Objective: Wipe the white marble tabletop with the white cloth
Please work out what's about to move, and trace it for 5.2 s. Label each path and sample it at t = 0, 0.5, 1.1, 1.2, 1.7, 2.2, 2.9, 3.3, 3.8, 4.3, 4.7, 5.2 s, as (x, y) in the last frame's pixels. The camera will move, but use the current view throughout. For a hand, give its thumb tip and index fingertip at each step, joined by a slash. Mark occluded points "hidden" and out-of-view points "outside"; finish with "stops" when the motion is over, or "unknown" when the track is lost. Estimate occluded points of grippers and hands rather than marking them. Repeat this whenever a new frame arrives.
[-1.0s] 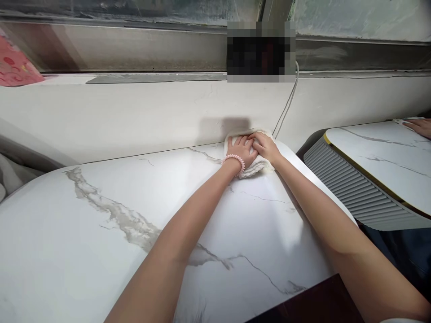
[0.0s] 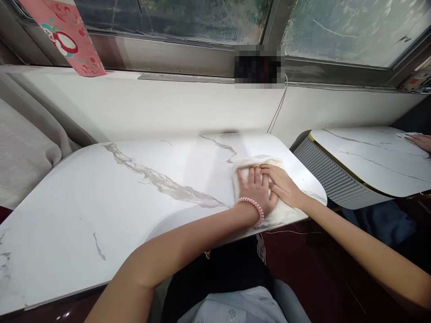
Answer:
white cloth: (268, 194) (249, 202) (222, 153) (221, 148) (217, 145) (213, 152) (218, 205) (212, 212) (185, 193) (181, 161) (180, 152) (171, 150)
left hand: (275, 189)/(265, 173) (259, 200)/(252, 183) (227, 150)/(227, 143) (225, 144)/(225, 139) (221, 140)/(222, 135) (215, 148)/(216, 141) (223, 202)/(218, 183) (215, 210)/(214, 189) (189, 191)/(191, 175) (184, 158)/(186, 149) (181, 148)/(183, 140) (173, 147)/(175, 139)
right hand: (266, 182)/(257, 173) (250, 193)/(241, 181) (224, 146)/(218, 142) (222, 141)/(216, 138) (220, 137)/(214, 134) (214, 144)/(208, 141) (218, 192)/(209, 182) (211, 200)/(203, 189) (187, 182)/(181, 174) (183, 152)/(177, 149) (181, 143)/(175, 140) (172, 141)/(166, 139)

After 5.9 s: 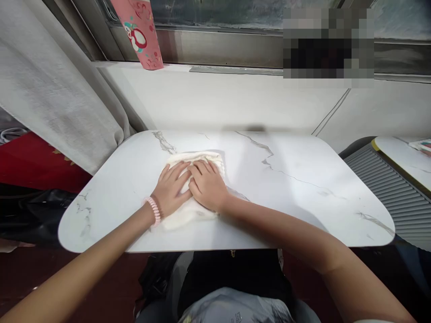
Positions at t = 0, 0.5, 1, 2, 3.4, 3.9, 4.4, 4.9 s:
white cloth: (193, 189) (185, 208) (166, 218) (176, 153) (154, 178) (119, 231) (111, 193) (144, 150)
left hand: (192, 186)/(197, 171) (186, 205)/(192, 185) (166, 211)/(172, 186) (177, 150)/(183, 140) (153, 174)/(159, 161) (119, 225)/(126, 195) (114, 190)/(123, 170) (143, 148)/(150, 138)
right hand: (192, 178)/(186, 170) (185, 197)/(179, 186) (163, 203)/(161, 191) (177, 144)/(175, 136) (151, 165)/(148, 157) (108, 218)/(108, 200) (103, 184)/(108, 169) (140, 140)/(140, 135)

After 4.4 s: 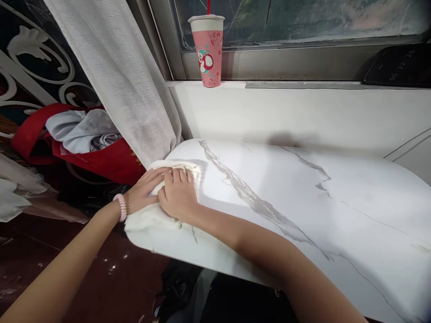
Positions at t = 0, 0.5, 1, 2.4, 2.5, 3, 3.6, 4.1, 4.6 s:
white cloth: (166, 195) (192, 157) (192, 155) (199, 174) (205, 163) (214, 156) (209, 193) (209, 238) (224, 224)
left hand: (168, 192)/(175, 174) (191, 155)/(196, 146) (191, 151)/(197, 144) (200, 171)/(203, 159) (206, 162)/(209, 152) (214, 153)/(215, 145) (209, 191)/(214, 176) (203, 231)/(211, 204) (224, 217)/(226, 193)
right hand: (162, 186)/(166, 172) (191, 149)/(191, 143) (191, 146)/(191, 140) (200, 165)/(195, 156) (206, 155)/(202, 148) (215, 146)/(211, 141) (209, 185)/(206, 173) (204, 228)/(198, 205) (225, 210)/(216, 193)

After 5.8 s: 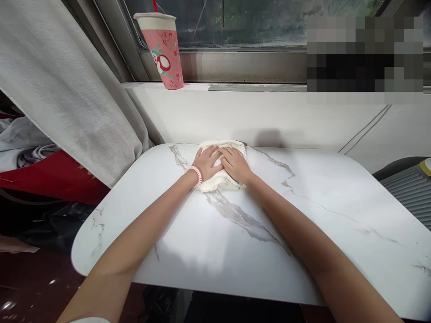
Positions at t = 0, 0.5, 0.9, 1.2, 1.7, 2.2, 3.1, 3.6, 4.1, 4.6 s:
white cloth: (222, 166) (228, 205) (243, 220) (250, 194) (254, 164) (263, 174) (321, 249) (299, 196) (293, 168) (294, 169)
left hand: (224, 163)/(223, 152) (233, 202)/(231, 183) (251, 215)/(246, 192) (256, 190)/(253, 173) (260, 159)/(257, 150) (270, 171)/(266, 159) (338, 248)/(318, 214) (311, 191)/(302, 176) (303, 164)/(297, 156) (303, 165)/(297, 155)
right hand: (223, 157)/(216, 151) (232, 195)/(222, 183) (248, 209)/(236, 193) (254, 183)/(244, 172) (259, 153)/(250, 148) (270, 164)/(260, 158) (328, 235)/(312, 215) (306, 183)/(294, 174) (299, 158)/(289, 153) (300, 158)/(289, 150)

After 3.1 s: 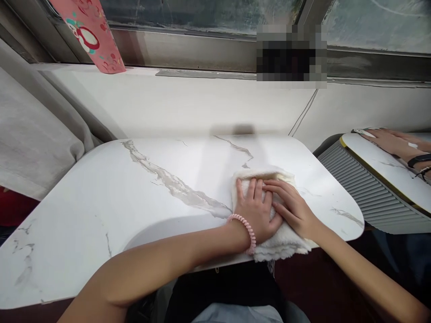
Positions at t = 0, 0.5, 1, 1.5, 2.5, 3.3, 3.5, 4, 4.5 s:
white cloth: (271, 215) (257, 176) (252, 153) (252, 154) (295, 206) (286, 181) (285, 169) (283, 153) (326, 189)
left hand: (283, 212)/(270, 188) (265, 170)/(258, 159) (259, 149)/(255, 142) (259, 149)/(255, 141) (312, 212)/(293, 179) (304, 196)/(288, 164) (298, 177)/(285, 152) (299, 157)/(284, 140) (351, 200)/(326, 170)
right hand: (274, 203)/(263, 189) (259, 164)/(251, 158) (255, 144)/(248, 139) (255, 143)/(247, 138) (303, 228)/(290, 175) (284, 178)/(277, 168) (283, 162)/(276, 155) (285, 147)/(277, 140) (328, 187)/(318, 169)

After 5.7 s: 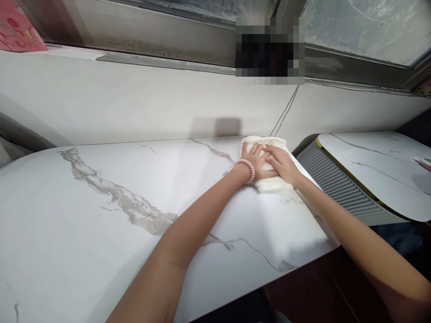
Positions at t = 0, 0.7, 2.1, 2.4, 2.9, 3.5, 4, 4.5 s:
white cloth: (267, 164) (247, 176) (185, 167) (177, 158) (173, 155) (161, 197) (158, 210) (131, 257)
left hand: (278, 172)/(270, 152) (261, 184)/(249, 160) (186, 176)/(191, 157) (178, 165)/(183, 149) (172, 160)/(176, 146) (159, 205)/(165, 178) (178, 205)/(172, 178) (147, 252)/(152, 212)
right hand: (266, 158)/(260, 151) (248, 172)/(241, 160) (182, 166)/(181, 154) (175, 154)/(173, 145) (168, 150)/(165, 141) (153, 192)/(157, 175) (155, 187)/(154, 178) (107, 243)/(124, 214)

